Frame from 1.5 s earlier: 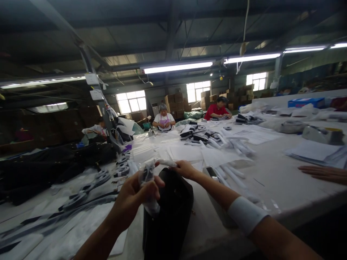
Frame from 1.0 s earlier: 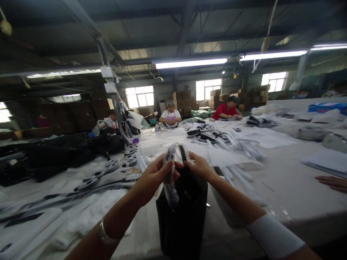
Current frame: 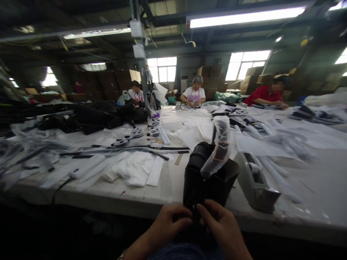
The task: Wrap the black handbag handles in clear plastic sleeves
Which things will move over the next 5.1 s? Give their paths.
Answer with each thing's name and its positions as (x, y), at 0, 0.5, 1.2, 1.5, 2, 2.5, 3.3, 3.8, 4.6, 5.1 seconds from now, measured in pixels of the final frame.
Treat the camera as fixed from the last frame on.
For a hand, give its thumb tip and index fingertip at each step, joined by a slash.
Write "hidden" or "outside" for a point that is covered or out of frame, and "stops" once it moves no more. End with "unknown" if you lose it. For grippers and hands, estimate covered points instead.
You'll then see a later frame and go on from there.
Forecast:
black handbag: (209, 184) (206, 178) (211, 178) (210, 181) (209, 181) (210, 180) (209, 178) (209, 177) (211, 177) (210, 174)
clear plastic sleeve: (155, 170) (157, 169) (177, 198) (177, 209) (170, 213) (159, 228) (162, 228) (162, 229) (196, 210) (191, 208)
left hand: (189, 216)/(190, 216) (154, 172)/(152, 167) (161, 203)/(170, 192) (177, 207)/(180, 194) (171, 209)/(170, 210) (167, 224)/(162, 222) (166, 230)/(162, 229) (168, 229)/(163, 226) (200, 196)/(200, 199) (196, 180)/(196, 182)
right hand: (197, 205)/(196, 206) (187, 198)/(182, 202) (189, 200)/(182, 203) (187, 203)/(183, 209) (192, 203)/(186, 201) (193, 199)/(190, 193) (192, 195)/(189, 190) (191, 197)/(188, 191) (207, 197)/(203, 208) (196, 183)/(195, 196)

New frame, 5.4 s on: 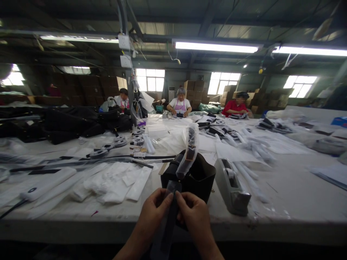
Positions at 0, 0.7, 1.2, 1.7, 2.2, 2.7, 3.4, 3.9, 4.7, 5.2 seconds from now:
black handbag: (190, 182) (187, 183) (188, 183) (189, 184) (190, 183) (191, 180) (187, 191) (189, 191) (188, 190) (189, 185)
clear plastic sleeve: (169, 219) (157, 225) (174, 192) (168, 213) (175, 199) (176, 194) (173, 195) (175, 195) (175, 197) (176, 198)
left hand: (174, 194)/(174, 197) (167, 202)/(168, 200) (169, 197)/(175, 197) (165, 211)/(170, 206) (176, 200)/(174, 202) (178, 198)/(178, 203) (177, 196)/(174, 207) (178, 198)/(175, 207) (177, 198)/(175, 206) (178, 201)/(179, 205)
right hand: (175, 192)/(174, 202) (169, 197)/(165, 210) (175, 187)/(172, 201) (176, 189)/(171, 205) (177, 193)/(176, 206) (180, 189)/(178, 204) (211, 184)/(209, 185) (244, 179)/(238, 184) (242, 208)/(242, 209) (181, 196)/(180, 206)

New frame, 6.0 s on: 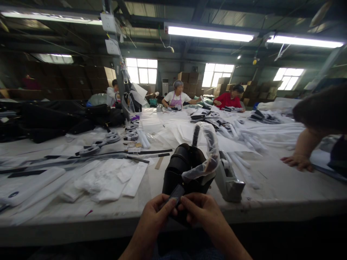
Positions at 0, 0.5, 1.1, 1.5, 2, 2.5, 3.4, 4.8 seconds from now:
black handbag: (189, 177) (188, 178) (186, 180) (185, 179) (186, 180) (187, 185) (182, 181) (187, 180)
clear plastic sleeve: (176, 196) (176, 202) (177, 204) (176, 205) (175, 204) (174, 220) hidden hidden
clear plastic sleeve: hidden hidden hidden hidden hidden (133, 179) (133, 179) (140, 178)
left hand: (175, 197)/(175, 208) (177, 198)/(177, 212) (179, 202)/(178, 219) (176, 203)/(177, 223) (175, 201)/(177, 215) (180, 194)/(183, 205) (163, 189)/(165, 183) (139, 175)/(135, 172)
right hand: (180, 196)/(178, 203) (179, 198)/(175, 201) (178, 198)/(175, 206) (182, 203)/(175, 200) (189, 203)/(187, 194) (205, 108)/(194, 120) (181, 111)/(179, 106) (175, 208)/(170, 210)

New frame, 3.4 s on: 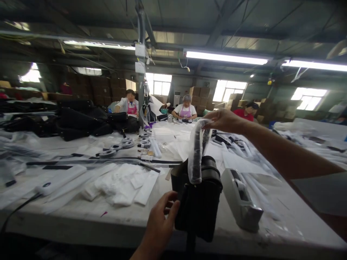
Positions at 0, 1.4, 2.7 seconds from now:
clear plastic sleeve: (146, 187) (152, 187) (153, 200)
left hand: (178, 201)/(179, 196) (152, 183)/(148, 180) (152, 189)/(151, 190)
right hand: (200, 128)/(197, 124) (191, 223)/(184, 226) (183, 220)/(175, 217)

